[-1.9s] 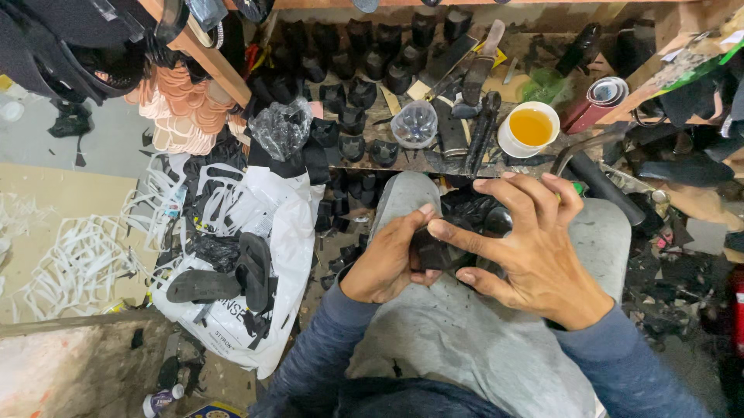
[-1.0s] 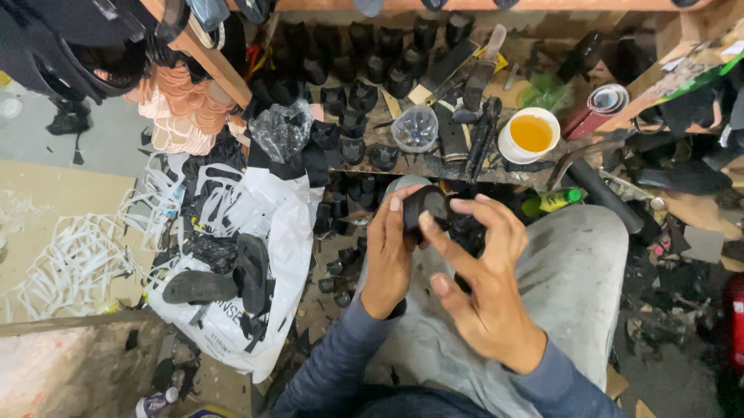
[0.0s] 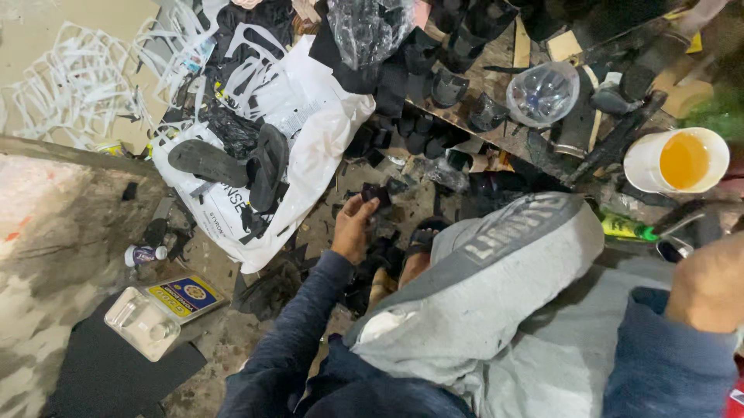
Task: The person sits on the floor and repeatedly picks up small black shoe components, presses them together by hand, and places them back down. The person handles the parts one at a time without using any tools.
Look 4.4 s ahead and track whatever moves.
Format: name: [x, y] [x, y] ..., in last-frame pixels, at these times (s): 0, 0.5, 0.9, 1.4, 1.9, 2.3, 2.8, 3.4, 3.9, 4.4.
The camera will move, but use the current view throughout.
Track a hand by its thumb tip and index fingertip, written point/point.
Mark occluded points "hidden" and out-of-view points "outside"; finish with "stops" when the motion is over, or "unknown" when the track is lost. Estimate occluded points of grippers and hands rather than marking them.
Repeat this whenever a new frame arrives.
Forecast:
black shoe heel block: [374, 195] [396, 188] [417, 205] stops
black shoe heel block: hidden hidden hidden [367, 171] [374, 182] [434, 209] [563, 251] [561, 258] [533, 244] [532, 243]
left hand: [377, 203]/[369, 195] [425, 215]/[411, 184] [392, 186]/[370, 169] [386, 171]/[360, 165] [355, 189]/[364, 168] [425, 229]/[429, 187] [538, 272]/[538, 227] [528, 269]/[533, 231] [511, 260]/[539, 204] [496, 214]/[547, 207]
right hand: [728, 208]/[726, 188] [733, 240]/[720, 228] [743, 263]/[738, 237] [716, 214]/outside [642, 177]/[705, 145] [642, 159]/[667, 150] [643, 364]/[610, 252] [595, 356]/[606, 247] [577, 356]/[576, 259] [559, 327]/[561, 250]

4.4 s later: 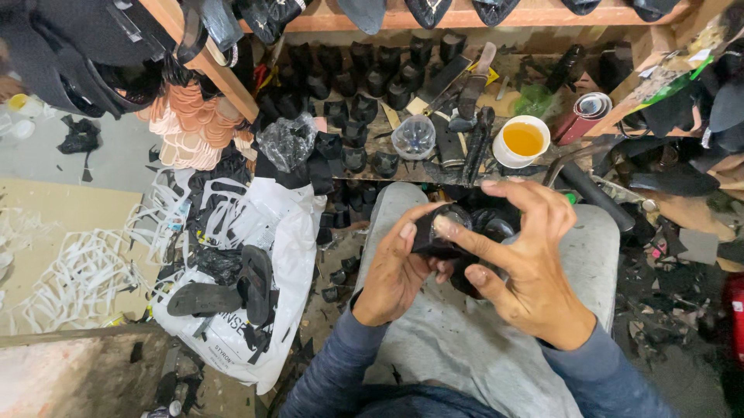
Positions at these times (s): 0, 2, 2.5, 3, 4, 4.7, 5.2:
black shoe heel block: [439, 232] [304, 255] [341, 254] [348, 249] stops
black shoe heel block: hidden hidden hidden hidden [372, 250] [430, 245] [461, 222]
left hand: [404, 223]/[441, 206] [315, 262]/[302, 256] [357, 260]/[317, 263] [418, 251]/[410, 239] [366, 255]/[361, 242] [424, 260]/[416, 231] [473, 255]/[438, 225]

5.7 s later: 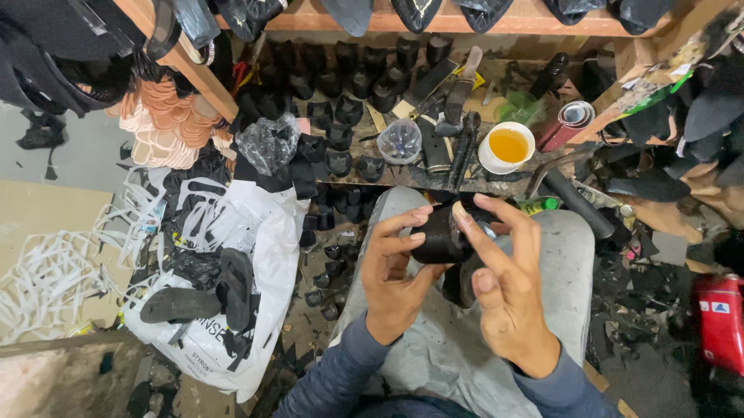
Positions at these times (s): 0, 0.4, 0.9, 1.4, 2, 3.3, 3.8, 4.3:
black shoe heel block: [439, 236] [433, 238] [425, 240] [427, 242] [416, 243] [291, 264] [310, 273] hidden
left hand: [452, 264]/[422, 239] [435, 263]/[418, 221] [399, 245]/[425, 214] [389, 225]/[427, 221] [392, 220]/[418, 233] [301, 260]/[284, 259] [322, 267]/[297, 276] [310, 259]/[282, 258]
right hand: [481, 271]/[458, 213] [478, 283]/[444, 229] [461, 282]/[436, 227] [440, 290]/[426, 235] [455, 293]/[429, 243] unknown

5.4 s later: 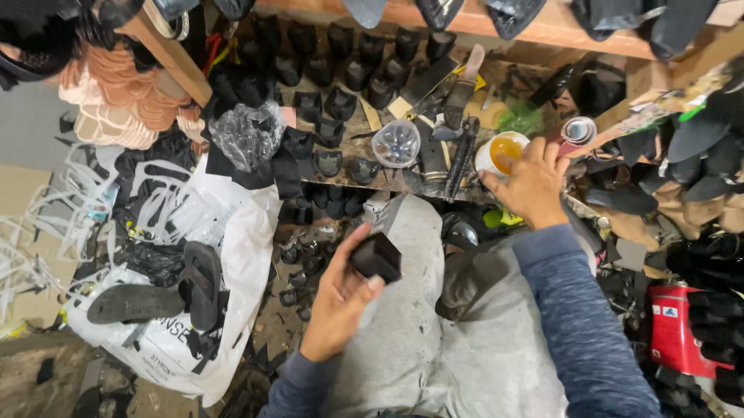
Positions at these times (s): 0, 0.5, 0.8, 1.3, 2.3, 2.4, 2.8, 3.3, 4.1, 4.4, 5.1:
black shoe heel block: [377, 258] [421, 254] [441, 265] [427, 265] [415, 276] [417, 275] [407, 285] [391, 264] [315, 236] [325, 260] [328, 243]
left hand: [378, 285]/[362, 233] [429, 287]/[398, 246] [446, 293]/[418, 268] [432, 295]/[413, 256] [377, 261]/[426, 244] [375, 253]/[424, 245] [391, 242]/[415, 266] [371, 232]/[402, 250] [314, 243]/[312, 230] [336, 265]/[310, 256] [357, 245]/[330, 222]
right hand: [487, 178]/[504, 160] [526, 259]/[485, 225] [479, 337]/[453, 256] [474, 343]/[440, 270] [449, 338]/[427, 275] [447, 342]/[423, 280] [445, 327]/[416, 266] [447, 322]/[418, 272] [576, 187]/[560, 152] [562, 181]/[545, 161] [593, 229]/[567, 210]

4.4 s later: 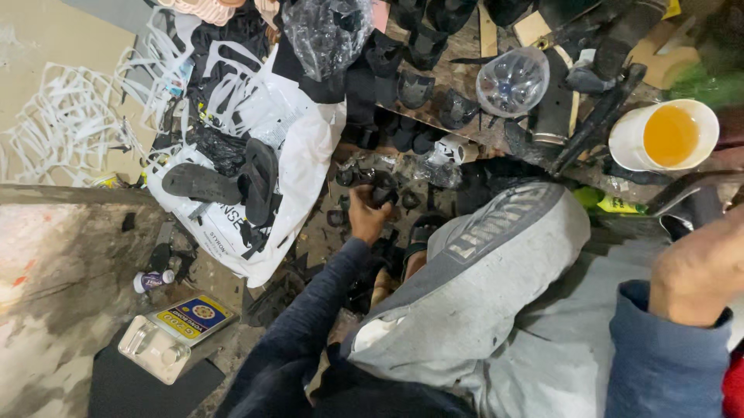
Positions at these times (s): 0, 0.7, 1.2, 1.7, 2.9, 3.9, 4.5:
black shoe heel block: [382, 189] [389, 172] hidden hidden hidden hidden hidden
black shoe heel block: hidden hidden [387, 154] [396, 174] [538, 260] [536, 287] [523, 302]
left hand: [392, 198]/[369, 181] [419, 182]/[398, 150] [405, 150]/[384, 132] [395, 194]/[387, 157] [521, 277]/[511, 237] [503, 283]/[515, 216] [473, 245]/[523, 219]
right hand: outside/[738, 153] outside/[727, 226] outside/[720, 202] [631, 160]/[699, 120] [606, 370]/[580, 263] [573, 374]/[555, 256] [557, 356]/[552, 251]

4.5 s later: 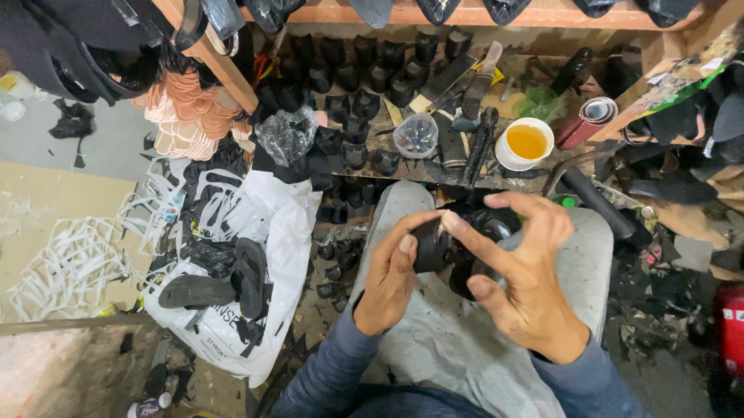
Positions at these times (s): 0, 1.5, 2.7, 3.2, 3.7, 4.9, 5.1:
black shoe heel block: [432, 245] [426, 250] [295, 284] [328, 323] [319, 315] hidden hidden
left hand: [405, 234]/[440, 215] [407, 221]/[430, 241] [314, 278]/[295, 278] [340, 316]/[312, 320] [337, 267]/[317, 253] [407, 213]/[393, 199] [385, 210]/[373, 205]
right hand: [474, 283]/[454, 221] [461, 293]/[438, 244] unknown

